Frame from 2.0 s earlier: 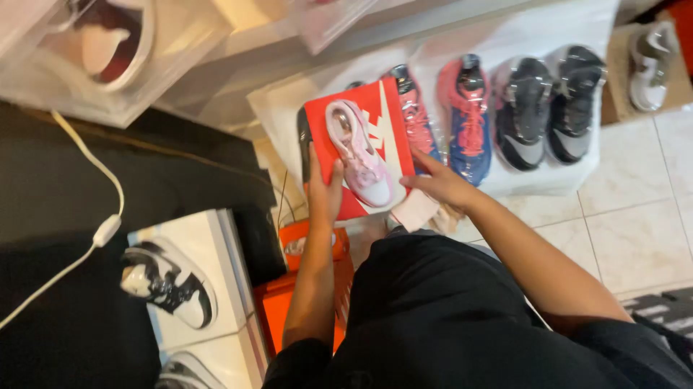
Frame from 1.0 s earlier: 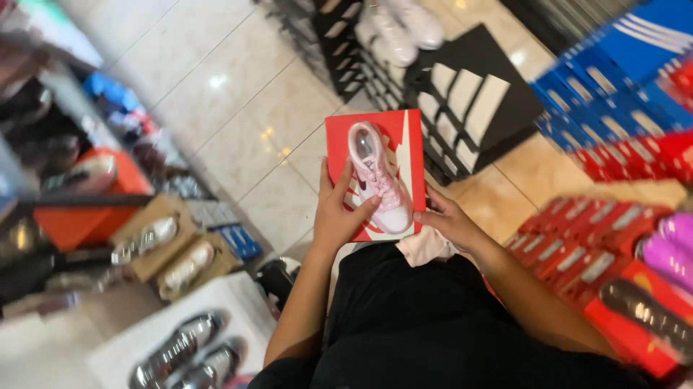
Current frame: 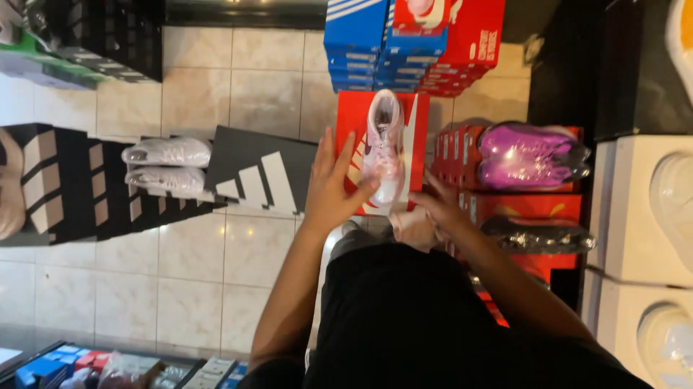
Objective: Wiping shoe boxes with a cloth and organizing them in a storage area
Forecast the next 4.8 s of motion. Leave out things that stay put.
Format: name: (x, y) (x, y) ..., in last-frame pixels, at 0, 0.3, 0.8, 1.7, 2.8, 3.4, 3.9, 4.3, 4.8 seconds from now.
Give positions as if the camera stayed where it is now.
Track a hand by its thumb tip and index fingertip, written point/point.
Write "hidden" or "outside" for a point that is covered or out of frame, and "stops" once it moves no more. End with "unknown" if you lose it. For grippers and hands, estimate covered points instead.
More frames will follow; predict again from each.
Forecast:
red Nike shoe box with pink sneaker: (382, 151) (373, 77) (357, 12) (365, 14) (403, 65) stops
pale pink cloth: (415, 229) (405, 166) (391, 92) (382, 112) (336, 264) (316, 235) (261, 238) (251, 213) (310, 268)
black Adidas shoe box: (263, 171) (263, 171) (263, 171) (263, 171) (263, 171) (327, 201) (319, 208) (300, 230) (271, 247)
left hand: (380, 186)/(355, 134) (388, 125)/(358, 89) (364, 64)/(339, 32) (367, 65)/(344, 32) (330, 271)/(334, 256) (325, 271)/(319, 273) (318, 266)/(315, 271) (304, 278)/(300, 284) (324, 266)/(302, 268)
right hand: (400, 196)/(412, 166) (389, 131)/(400, 108) (379, 63)/(383, 47) (375, 101)/(384, 72) (341, 268)/(322, 264) (342, 259)/(320, 255) (294, 260)/(267, 261) (271, 233)/(245, 224) (303, 252)/(289, 242)

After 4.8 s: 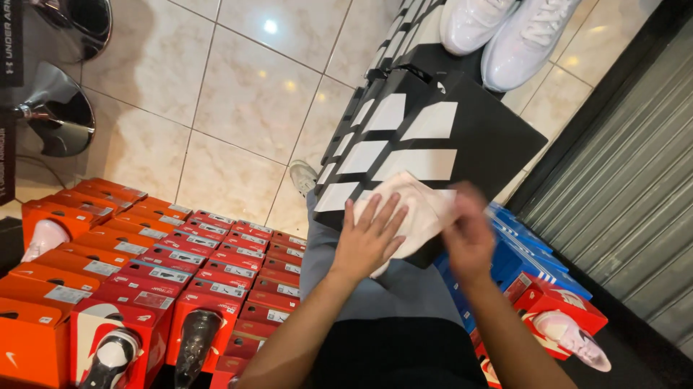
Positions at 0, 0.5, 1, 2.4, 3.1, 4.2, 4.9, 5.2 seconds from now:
pale pink cloth: (406, 214) (431, 132) (360, 234) (493, 131) (469, 214) (431, 271) (495, 270) (551, 229)
black Adidas shoe box: (449, 162) (450, 180) (456, 172) (454, 189) (448, 181) (426, 188) (461, 203) (484, 204)
left hand: (407, 236)/(410, 207) (437, 132)/(420, 122) (380, 243)/(376, 235) (407, 201)/(388, 181) (403, 203)/(391, 183) (430, 223)/(421, 187) (504, 251)/(503, 229) (537, 256)/(561, 232)
right hand: (441, 226)/(454, 200) (451, 198)/(512, 178) (463, 197)/(525, 180) (485, 128)/(494, 104) (478, 203)/(498, 189) (453, 268)/(458, 244) (571, 257)/(535, 232) (552, 269)/(538, 239)

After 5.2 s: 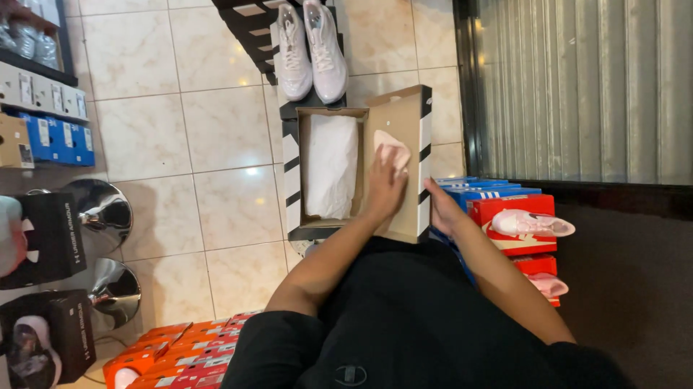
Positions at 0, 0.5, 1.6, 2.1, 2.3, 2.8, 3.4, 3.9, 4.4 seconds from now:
pale pink cloth: (392, 153) (423, 131) (408, 156) (298, 201) (288, 222) (318, 253) (263, 352) outside outside
black Adidas shoe box: (357, 168) (366, 169) (360, 174) (340, 153) (339, 155) (321, 178) (276, 255) (185, 324) outside
left hand: (401, 175)/(399, 151) (441, 156)/(448, 135) (409, 174)/(413, 159) (287, 176)/(294, 185) (287, 197)/(291, 216) (292, 225)/(299, 238) (241, 331)/(253, 329) outside outside
right hand: (426, 180)/(416, 171) (439, 190)/(431, 186) (431, 190)/(421, 177) (387, 176)/(385, 159) (371, 164)/(379, 145) (327, 149)/(332, 121) (299, 238)/(290, 227) (190, 313)/(179, 296) (120, 386)/(120, 364)

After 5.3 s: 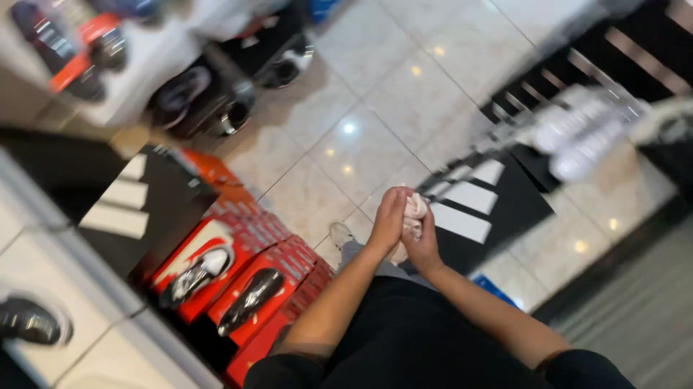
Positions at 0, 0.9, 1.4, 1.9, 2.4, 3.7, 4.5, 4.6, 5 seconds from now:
pale pink cloth: (413, 219) (488, 272) (507, 218) (547, 218) (547, 227) (523, 281) (401, 306) (426, 314) (416, 249)
black Adidas shoe box: (482, 211) (470, 265) (470, 267) (466, 268) (468, 265) (472, 259) (492, 259) (498, 259) (499, 264)
left hand: (402, 193)/(413, 195) (459, 243)/(453, 230) (454, 242)/(449, 232) (446, 246)/(443, 233) (449, 243)/(446, 232) (445, 248)/(440, 236) (441, 253)/(436, 238) (443, 282)/(455, 269) (424, 257)/(415, 255)
right hand: (397, 229)/(421, 201) (465, 282)/(473, 267) (483, 236)/(489, 218) (543, 197)/(528, 190) (531, 225)/(535, 214) (543, 275)/(546, 279) (411, 306)/(399, 295) (421, 308)/(414, 299) (482, 292)/(528, 297)

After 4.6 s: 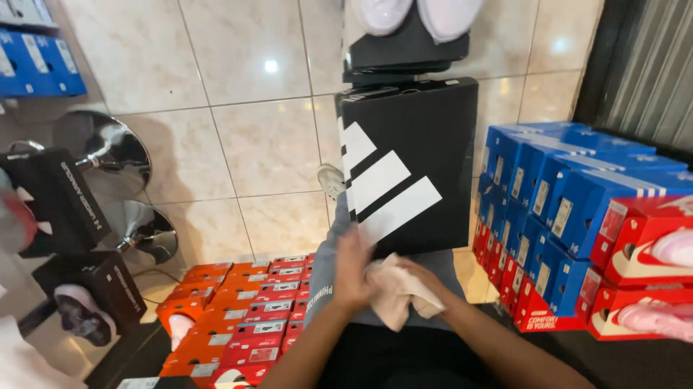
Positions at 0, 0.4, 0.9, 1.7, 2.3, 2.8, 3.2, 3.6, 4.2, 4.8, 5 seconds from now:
pale pink cloth: (401, 292) (348, 223) (338, 162) (332, 188) (572, 232) (562, 190) (616, 135) (508, 171) (461, 149) (363, 226) (377, 222)
black Adidas shoe box: (409, 170) (417, 170) (419, 164) (409, 176) (477, 163) (522, 152) (484, 157) (503, 153) (448, 169) (426, 152) (428, 147)
left hand: (375, 265)/(376, 237) (359, 227)/(357, 223) (355, 178)/(355, 184) (333, 179)/(321, 182) (572, 261)/(590, 238) (549, 222)/(567, 190) (616, 166)/(635, 128) (509, 197)/(517, 168) (449, 168)/(458, 143) (363, 203)/(343, 185) (374, 192)/(363, 183)
right hand: (403, 272)/(393, 263) (435, 208)/(486, 158) (433, 191)/(481, 149) (464, 196)/(474, 161) (597, 262)/(586, 227) (628, 244)/(614, 199) (604, 232)/(592, 210) (617, 241)/(601, 195) (542, 281)/(543, 231) (442, 138)/(492, 112) (446, 141)/(493, 115)

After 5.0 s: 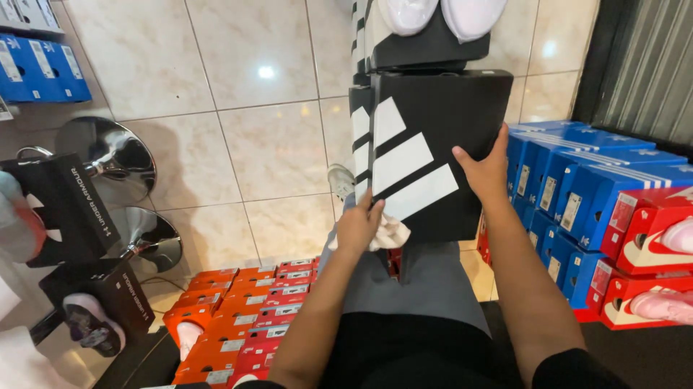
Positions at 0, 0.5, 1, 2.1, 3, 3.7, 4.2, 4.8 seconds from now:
pale pink cloth: (387, 232) (401, 267) (307, 192) (593, 85) (544, 82) (602, 47) (500, 153) (416, 189)
black Adidas shoe box: (435, 157) (399, 170) (371, 175) (619, 47) (556, 68) (583, 89) stops
left hand: (382, 203)/(371, 193) (411, 246)/(404, 251) (324, 175)/(301, 159) (603, 54)/(576, 71) (548, 62)/(535, 67) (597, 33)/(586, 32) (472, 163)/(487, 151) (365, 188)/(352, 178)
right hand: (453, 149)/(501, 121) (416, 145)/(414, 109) (427, 195)/(453, 178) outside (664, 42)/(689, 25) (630, 25)/(630, 19) (497, 170)/(499, 156) (407, 208)/(389, 200)

